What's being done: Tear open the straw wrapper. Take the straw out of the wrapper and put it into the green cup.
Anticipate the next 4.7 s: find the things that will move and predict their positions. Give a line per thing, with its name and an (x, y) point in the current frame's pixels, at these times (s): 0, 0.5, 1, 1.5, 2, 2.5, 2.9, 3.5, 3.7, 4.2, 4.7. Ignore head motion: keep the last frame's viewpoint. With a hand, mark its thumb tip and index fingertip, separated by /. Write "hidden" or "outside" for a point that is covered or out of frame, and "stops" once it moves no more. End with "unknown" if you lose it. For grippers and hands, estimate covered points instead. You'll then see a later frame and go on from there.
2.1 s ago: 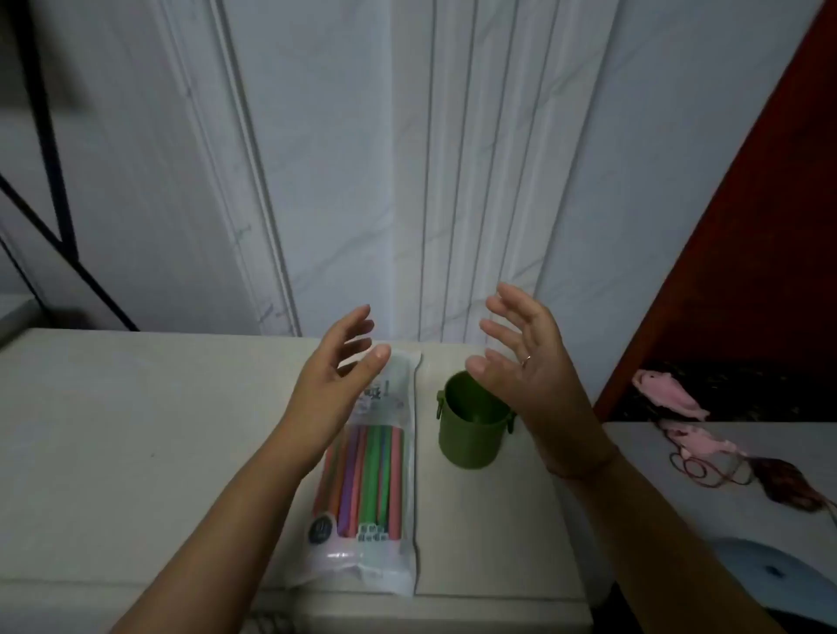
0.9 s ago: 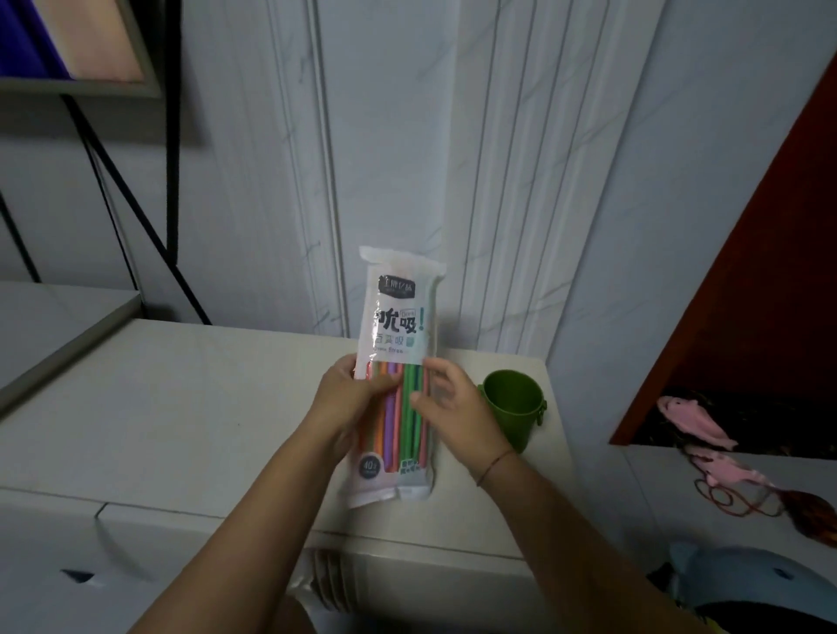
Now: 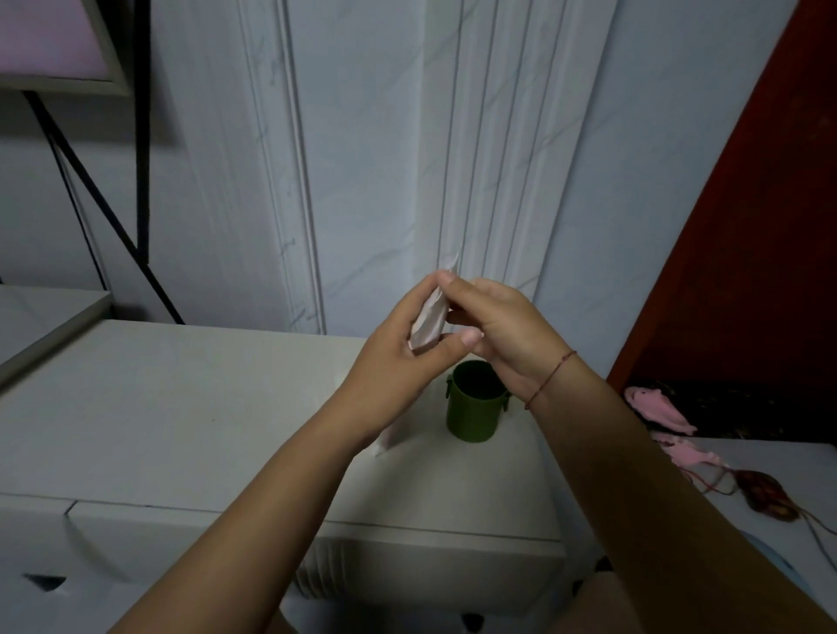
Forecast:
white plastic straw package: (416, 342) (410, 366) (409, 371) (409, 377) (410, 369) (411, 384) (412, 382) (420, 381) (426, 371) (392, 370) (344, 320)
left hand: (475, 322)/(450, 259) (436, 290)/(449, 274) (433, 294)/(440, 293) (439, 300)/(435, 319) (397, 279)/(401, 297) (446, 329)/(441, 332) (423, 315)/(422, 322) (421, 312)/(417, 321) (410, 301)/(419, 354) (380, 342)/(409, 350) (405, 338)/(388, 308)
right hand: (440, 275)/(429, 296) (441, 286)/(425, 297) (438, 291)/(426, 297) (446, 301)/(436, 310) (463, 308)/(447, 314) (458, 318)/(454, 332) (467, 336)/(468, 349) (494, 340)/(478, 320) (491, 347)/(472, 324) (481, 369)/(471, 339) (489, 350)/(447, 342)

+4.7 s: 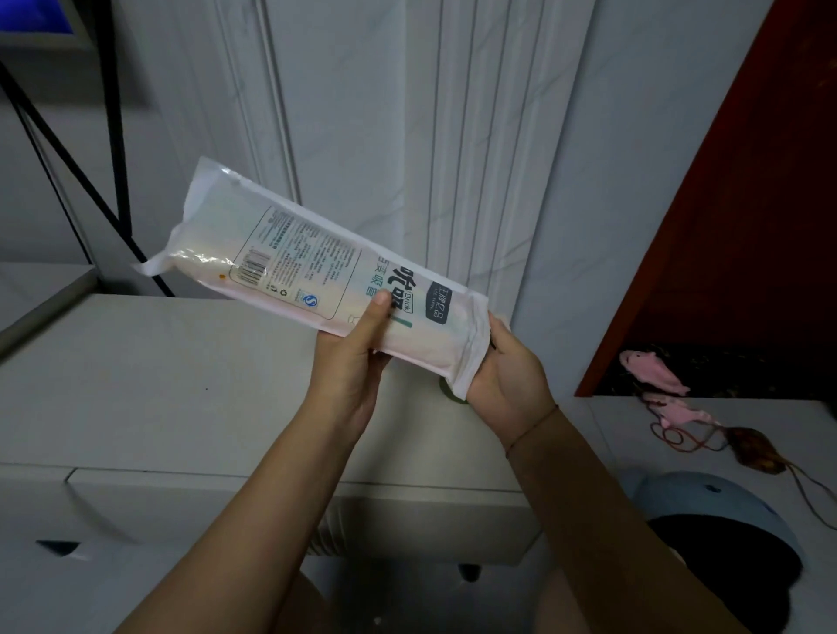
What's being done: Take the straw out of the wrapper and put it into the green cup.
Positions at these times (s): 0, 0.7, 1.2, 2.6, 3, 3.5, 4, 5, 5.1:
white plastic straw package: (327, 277) (331, 314) (305, 333) (315, 343) (303, 344) (277, 345) (291, 337) (317, 332) (315, 333)
bunch of mostly green and yellow straws: hidden (468, 338) (453, 323) (504, 326) (523, 317) (561, 297) (598, 296) (590, 304) (575, 306)
left hand: (390, 295)/(374, 267) (353, 309)/(346, 296) (327, 317)/(318, 307) (339, 325)/(327, 315) (326, 330)/(320, 322) (303, 328)/(296, 322) (318, 319)/(310, 315) (343, 316)/(335, 311) (341, 317)/(333, 311)
right hand: (478, 308)/(437, 302) (470, 325)/(465, 317) (499, 317)/(493, 316) (513, 306)/(503, 308) (532, 296)/(520, 298) (585, 275)/(576, 278) (614, 274)/(610, 277) (579, 283)/(577, 287) (559, 288)/(560, 293)

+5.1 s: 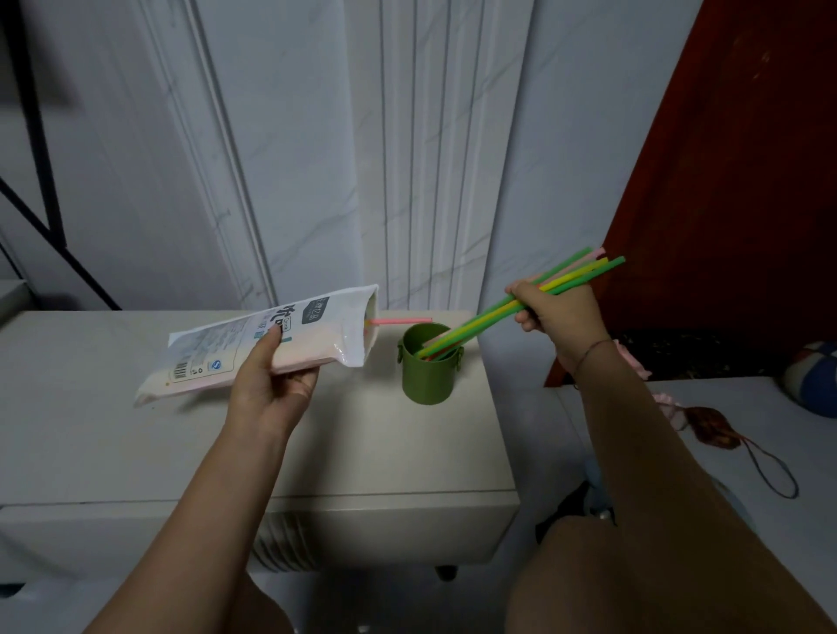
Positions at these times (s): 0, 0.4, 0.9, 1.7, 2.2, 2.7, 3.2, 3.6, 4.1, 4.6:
white plastic straw package: (264, 342) (269, 346) (278, 347) (238, 295) (248, 330) (250, 352) (278, 364) (266, 363) (217, 374) (206, 375)
bunch of mostly green and yellow straws: (521, 303) (481, 311) stops
bunch of green, pink and yellow straws: hidden hidden hidden hidden (413, 360) (409, 342) (437, 343) (450, 335) (466, 321) (517, 298)
thick pink straw: hidden hidden hidden hidden hidden hidden hidden hidden (394, 338) (433, 326)
left hand: (290, 324)/(284, 319) (296, 329)/(288, 323) (304, 331)/(297, 323) (313, 324)/(294, 288) (289, 327)/(280, 306) (291, 343)/(272, 327) (307, 353)/(294, 339) (295, 352)/(282, 340) (250, 354)/(238, 346) (243, 354)/(232, 349)
right hand: (512, 284)/(513, 290) (468, 310)/(469, 312) (460, 344)/(466, 345) (438, 342)/(407, 341) (407, 340)/(400, 337) (427, 329)/(423, 326) (421, 329)/(412, 324) (441, 315)/(427, 313) (483, 301)/(475, 304) (538, 274)/(531, 277)

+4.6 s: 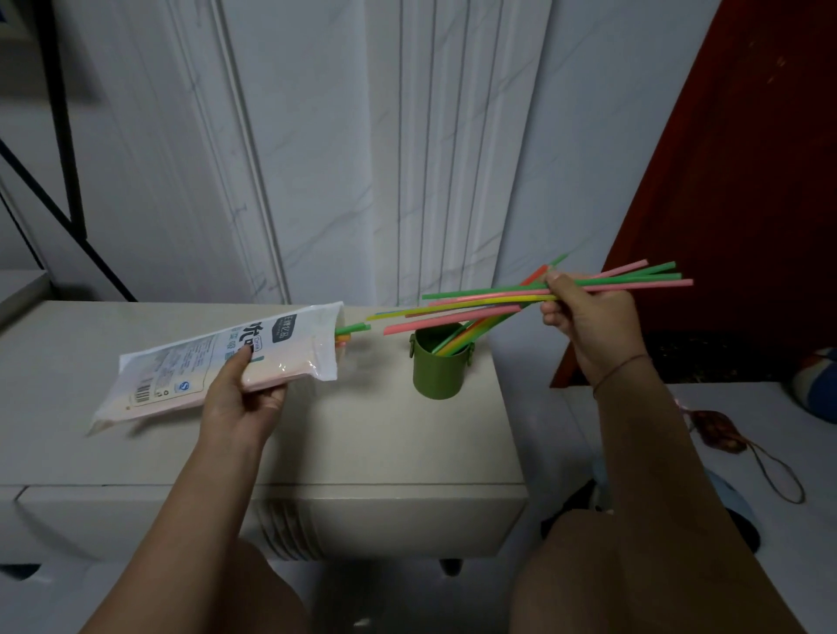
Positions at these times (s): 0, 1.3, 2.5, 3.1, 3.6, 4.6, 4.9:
white plastic straw package: (225, 363) (239, 351) (231, 352) (234, 353) (214, 351) (158, 337) (183, 330)
bunch of green, pink and yellow straws: (530, 294) (576, 271) (497, 308) (498, 308) (494, 310) (520, 309) (520, 309)
thick pink straw: (449, 319) (388, 323) (388, 323) (388, 323) (388, 323) (388, 323) (376, 329)
left hand: (261, 344)/(249, 339) (276, 333)/(263, 326) (267, 335)/(252, 330) (270, 334)/(254, 329) (251, 333)/(237, 326) (186, 323)/(174, 319) (211, 320)/(199, 314)
right hand: (551, 270)/(544, 273) (586, 246)/(588, 252) (498, 278)/(503, 282) (539, 275)/(561, 258) (512, 249)/(531, 227) (343, 322)/(348, 304) (358, 327)/(353, 315)

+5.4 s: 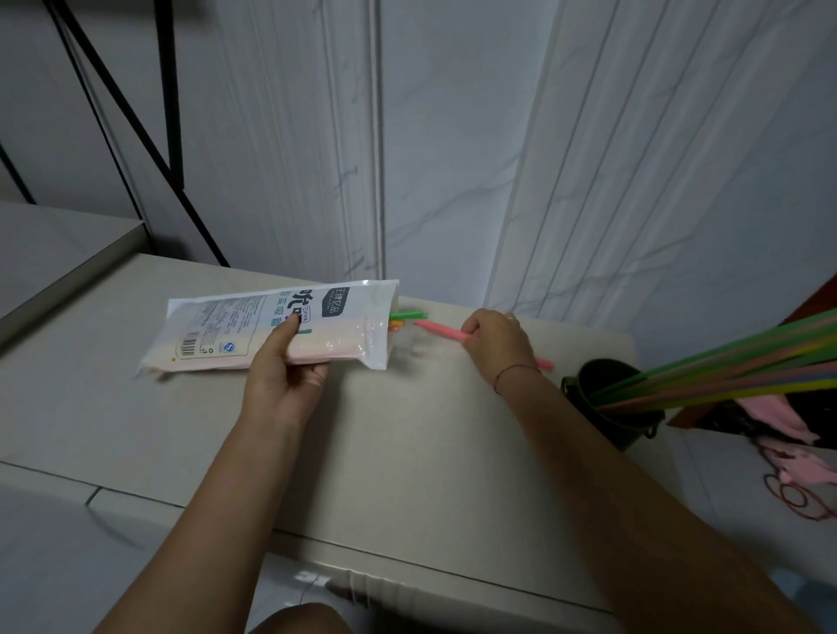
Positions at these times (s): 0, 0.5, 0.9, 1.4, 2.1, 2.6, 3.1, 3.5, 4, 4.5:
white plastic straw package: (275, 327) (276, 318) (333, 331) (379, 345) (412, 359) (410, 372) (408, 393) (418, 402) (402, 406) (383, 411)
thick pink straw: (484, 344) (514, 304) (703, 322) (716, 389) outside stops
bunch of green and pink straws: hidden hidden hidden hidden (602, 390) (639, 433) (668, 447) (690, 449) (711, 447) (730, 450)
left hand: (309, 316)/(295, 306) (317, 305)/(299, 290) (384, 320)/(361, 297) (429, 337)/(408, 316) (460, 355)/(437, 327) (461, 367)/(439, 336) (462, 389)/(440, 361) (465, 394)/(442, 369) (451, 399)/(431, 373) (432, 400)/(409, 382)
right hand: (470, 334)/(464, 333) (513, 282)/(509, 284) (699, 293)/(692, 302) (667, 359)/(663, 367) (693, 420)/(684, 424) (649, 429)/(643, 411) (678, 431)/(654, 418) (687, 416)/(679, 430) (697, 415)/(681, 404) (732, 411)/(716, 410)

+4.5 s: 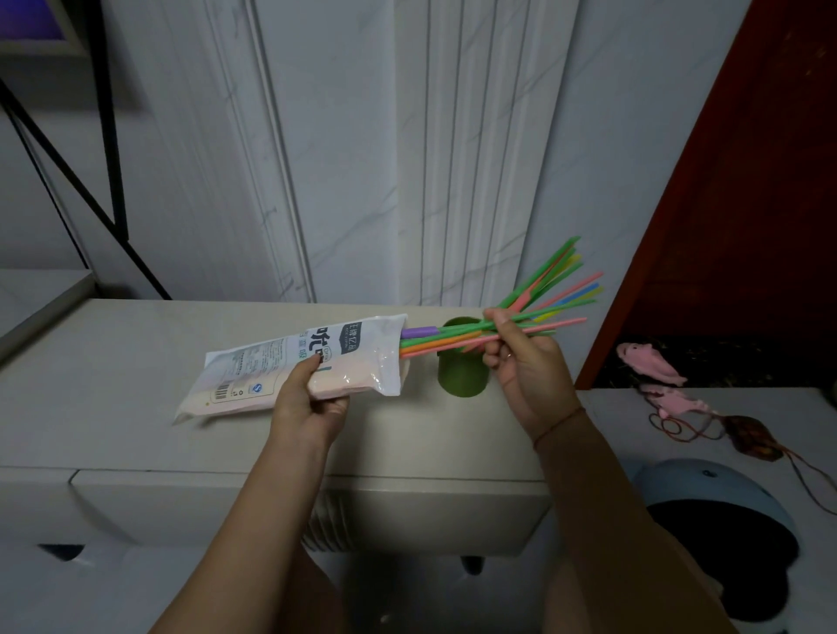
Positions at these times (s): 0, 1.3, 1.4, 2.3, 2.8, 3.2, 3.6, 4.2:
white plastic straw package: (298, 366) (246, 367) (249, 366) (276, 366) (291, 359) (313, 357) (323, 354) (342, 300)
bunch of green and pink straws: (487, 333) (571, 265) (560, 268) (513, 299) (499, 287) stops
bunch of purple, green and orange straws: hidden (378, 328) (381, 330) (404, 338) (418, 338) (440, 342) (460, 356) (482, 391)
left hand: (332, 352)/(318, 346) (284, 346)/(273, 344) (286, 346)/(276, 343) (308, 351)/(296, 345) (325, 347)/(312, 338) (345, 346)/(333, 337) (359, 345)/(349, 333) (395, 325)/(382, 296)
right hand: (494, 315)/(483, 316) (578, 232)/(568, 266) (570, 237)/(561, 271) (530, 286)/(530, 293) (521, 287)/(527, 280) (526, 302)/(518, 297) (539, 322)/(505, 326) (482, 355)/(463, 345)

